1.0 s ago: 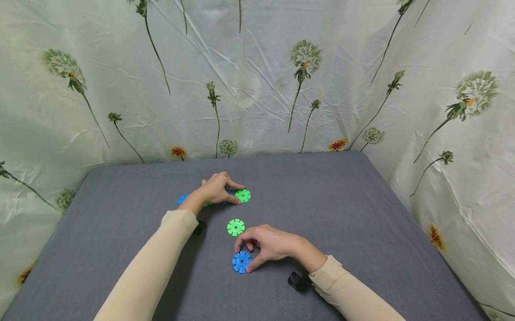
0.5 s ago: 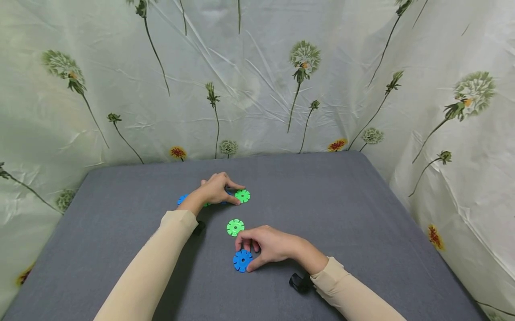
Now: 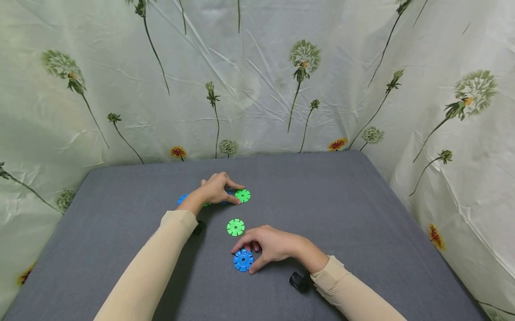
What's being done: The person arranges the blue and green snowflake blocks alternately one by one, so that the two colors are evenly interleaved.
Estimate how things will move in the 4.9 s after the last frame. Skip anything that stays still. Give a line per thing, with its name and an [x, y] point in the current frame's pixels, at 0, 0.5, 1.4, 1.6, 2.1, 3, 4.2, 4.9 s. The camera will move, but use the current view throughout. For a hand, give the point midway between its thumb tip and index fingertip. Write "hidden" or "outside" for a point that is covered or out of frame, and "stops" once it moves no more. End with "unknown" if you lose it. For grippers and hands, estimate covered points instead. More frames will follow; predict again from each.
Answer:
blue snowflake block: [243, 260] [242, 258] [265, 197] [265, 196] [263, 194] stops
right hand: [237, 266] [236, 265] [259, 201] [260, 199] [258, 196] [255, 195] [254, 197] [234, 227]

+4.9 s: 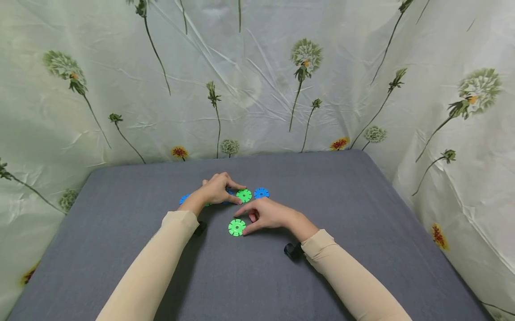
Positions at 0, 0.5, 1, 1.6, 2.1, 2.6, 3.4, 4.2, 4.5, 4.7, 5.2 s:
green snowflake block: [237, 227] [237, 228] [240, 229] [243, 229] [243, 230] [245, 229] [247, 229] [264, 212] [278, 197] [281, 194] [278, 192]
left hand: [241, 196] [243, 196] [254, 192] [257, 194] [258, 194] unknown
right hand: [235, 228] [233, 231] [236, 232] [239, 232] [240, 232] [241, 233] [242, 234] [260, 216] [273, 200] [277, 195] [274, 194]

